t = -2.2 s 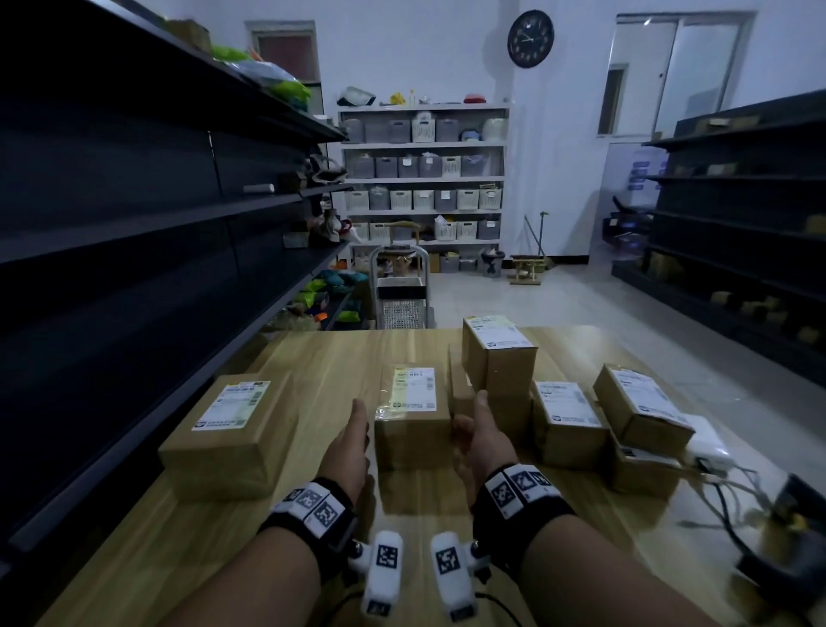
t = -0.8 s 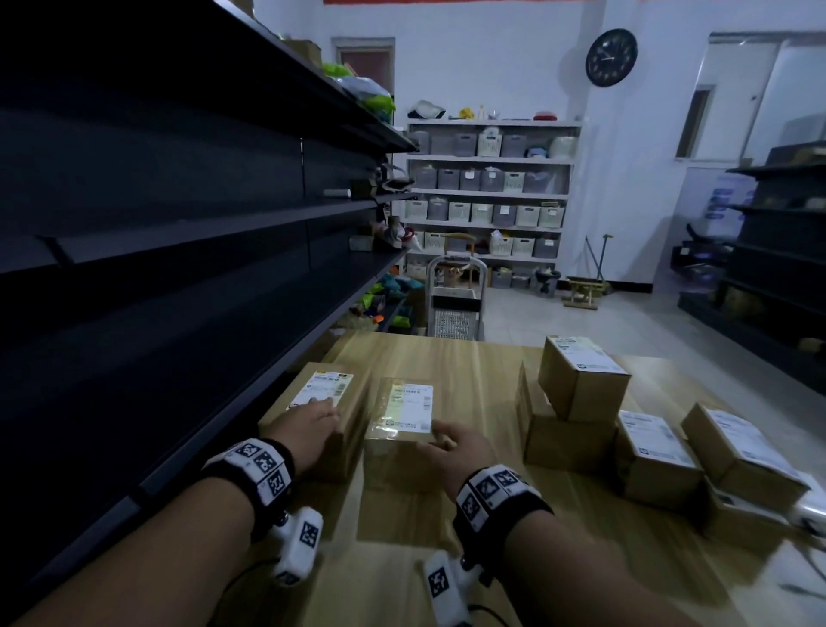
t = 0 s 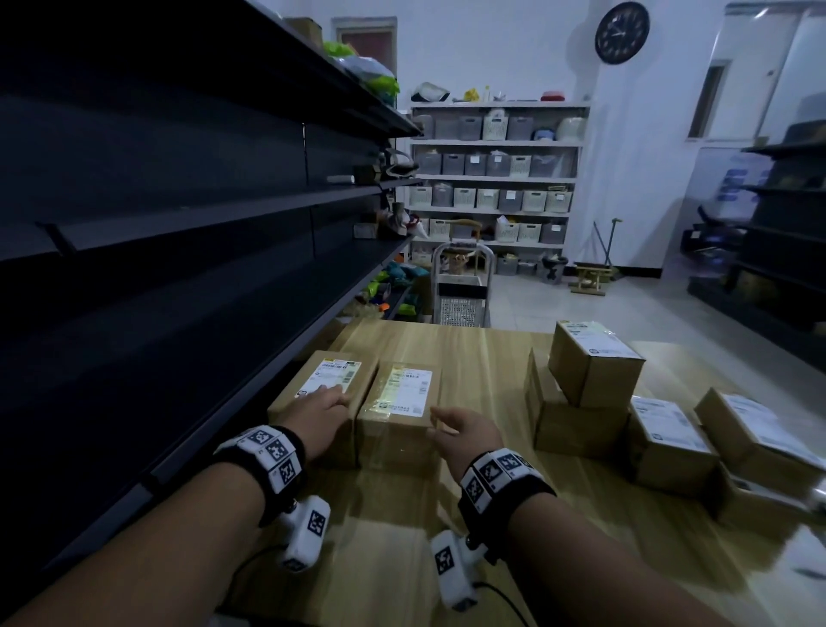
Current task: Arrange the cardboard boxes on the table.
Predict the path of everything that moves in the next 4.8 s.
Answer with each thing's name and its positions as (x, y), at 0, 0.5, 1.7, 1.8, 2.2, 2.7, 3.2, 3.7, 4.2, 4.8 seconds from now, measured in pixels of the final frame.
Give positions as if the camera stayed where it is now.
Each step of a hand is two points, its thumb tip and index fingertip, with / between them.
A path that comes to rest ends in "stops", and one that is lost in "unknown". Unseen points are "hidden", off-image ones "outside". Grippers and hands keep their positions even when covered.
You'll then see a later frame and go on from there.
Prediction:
tall small cardboard box: (595, 363) (595, 363) (564, 348) (533, 344) (384, 349) (319, 365) (321, 351) (318, 363) stops
left hand: (341, 403)/(348, 396) (435, 375)/(432, 358) (557, 336)/(549, 343) (520, 338)/(521, 341) (370, 355)/(367, 344) (274, 358)/(297, 366) (299, 341)/(318, 348) (486, 368)/(481, 379) (552, 362)/(531, 388) (529, 378)/(519, 399)
right hand: (428, 430)/(432, 407) (546, 401)/(541, 408) (637, 338)/(587, 364) (600, 335)/(562, 360) (429, 352)/(414, 363) (334, 352)/(334, 379) (417, 342)/(394, 364) (598, 363)/(561, 385) (656, 376)/(634, 391) (635, 392)/(593, 413)

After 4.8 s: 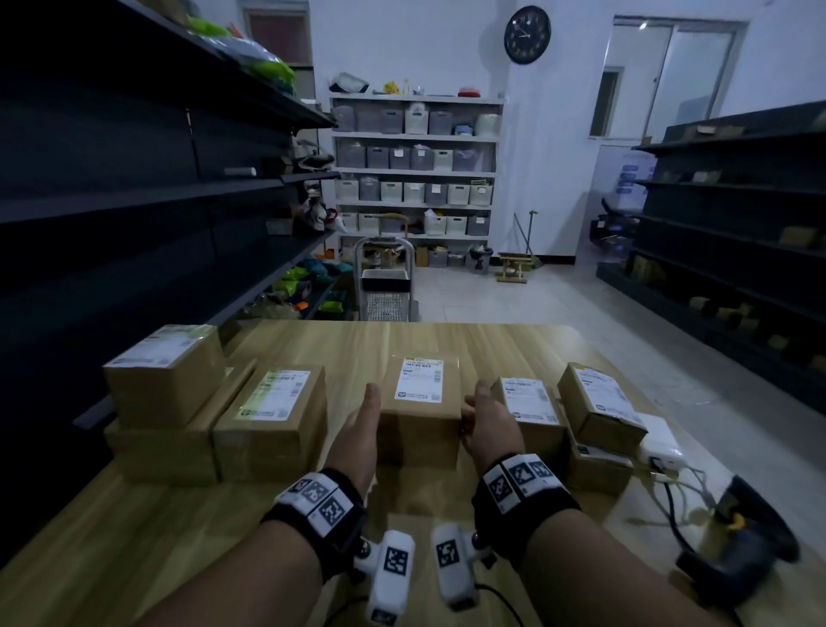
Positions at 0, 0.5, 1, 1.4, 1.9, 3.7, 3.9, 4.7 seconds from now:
large cardboard box with white label: (419, 408) (376, 430) (373, 425) (347, 424) stops
flat small cardboard box: (601, 406) (601, 406) (601, 406) (601, 406) (601, 406) (414, 360) (336, 364) (266, 388)
left hand: (374, 372)/(387, 392) (325, 399)/(353, 418) (291, 387)/(286, 410) (293, 388)/(284, 399) (306, 359)/(302, 388) (374, 327)/(413, 369) (271, 333)/(329, 377) (185, 331)/(180, 340)
right hand: (481, 375)/(456, 398) (438, 394)/(424, 418) (391, 424)/(412, 402) (367, 424)/(389, 402) (428, 388)/(435, 386) (458, 355)/(442, 378) (364, 347)/(356, 378) (266, 359)/(279, 396)

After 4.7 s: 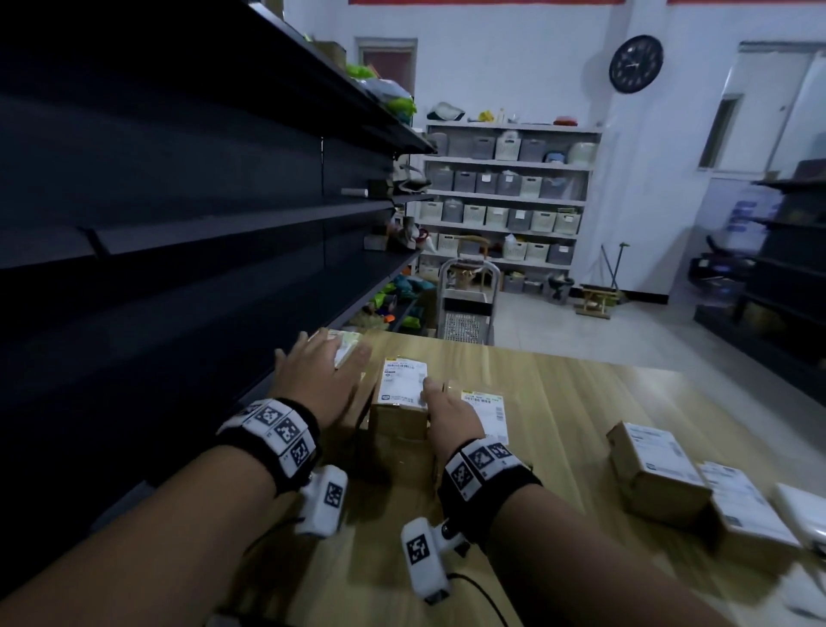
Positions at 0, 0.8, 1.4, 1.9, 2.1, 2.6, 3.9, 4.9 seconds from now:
small cardboard box with white label: (658, 471) (658, 471) (658, 471) (670, 471) (675, 472) (616, 409) (442, 394) (445, 393)
left hand: (364, 339)/(345, 345) (395, 332)/(386, 336) (601, 402)/(583, 411) (646, 423)/(642, 458) (655, 421)/(672, 466) (621, 373)/(611, 411) (392, 335)/(393, 359) (661, 445)/(642, 472)
right hand: (421, 372)/(419, 407) (461, 373)/(448, 387) (703, 415)/(667, 440) (733, 453)/(702, 477) (735, 447)/(700, 473) (690, 406)/(650, 429) (484, 377)/(465, 396) outside/(789, 504)

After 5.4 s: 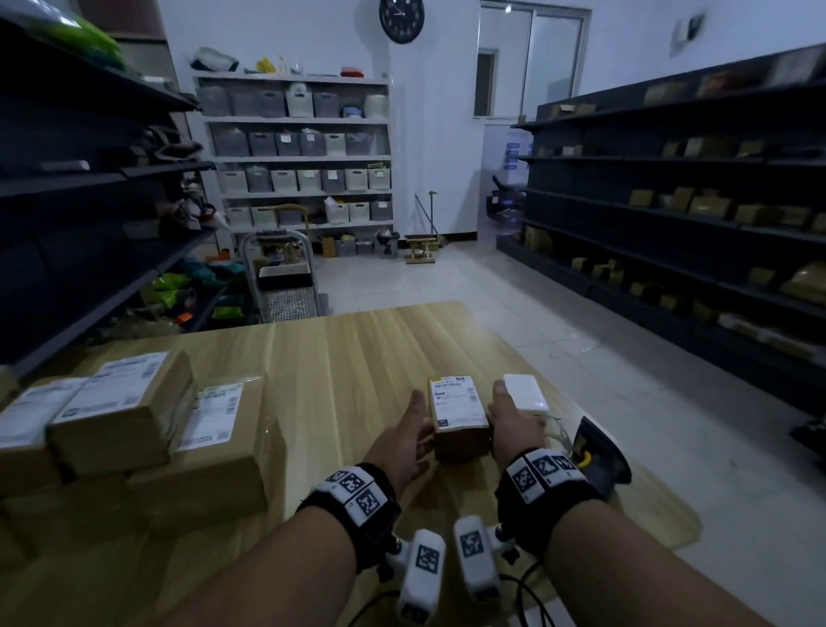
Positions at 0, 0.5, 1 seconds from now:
flat small cardboard box: (458, 416) (333, 394) (199, 414)
left hand: (417, 389)/(445, 418) (292, 372)/(333, 405) (123, 387)/(207, 408)
right hand: (496, 375)/(478, 412) (385, 364)/(365, 404) (245, 387)/(280, 374)

